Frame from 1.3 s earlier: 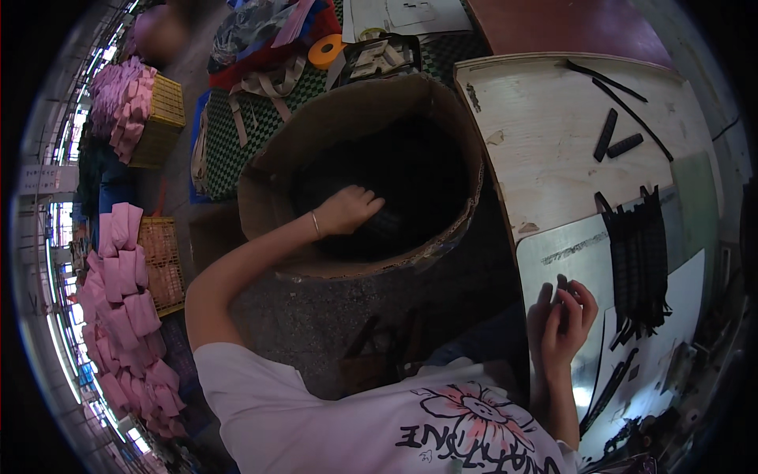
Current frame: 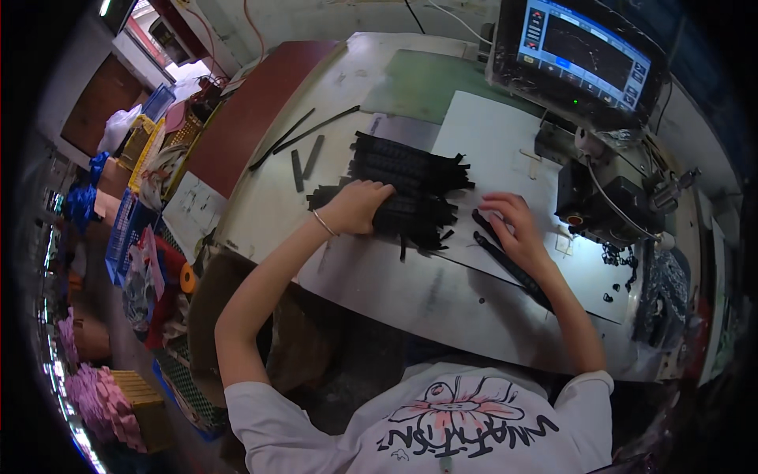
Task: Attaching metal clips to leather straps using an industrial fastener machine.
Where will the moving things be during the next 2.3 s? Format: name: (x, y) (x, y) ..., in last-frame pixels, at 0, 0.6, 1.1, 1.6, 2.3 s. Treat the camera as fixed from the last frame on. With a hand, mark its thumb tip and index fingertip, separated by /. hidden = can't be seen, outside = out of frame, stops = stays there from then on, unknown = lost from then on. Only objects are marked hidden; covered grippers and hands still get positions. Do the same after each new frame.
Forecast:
bundle of black straps: (394, 213) (392, 191) stops
small black metal clip: (608, 297) (608, 297) (608, 297) (608, 297) (579, 296)
left hand: (373, 221)/(391, 195) (403, 214)/(399, 163) (364, 209)/(358, 198) (350, 216)/(355, 202) (552, 279)/(555, 261)
right hand: (491, 219)/(484, 206) (528, 292)/(517, 271) (657, 461)/(647, 465) (633, 304)/(633, 304) (589, 285)/(581, 291)

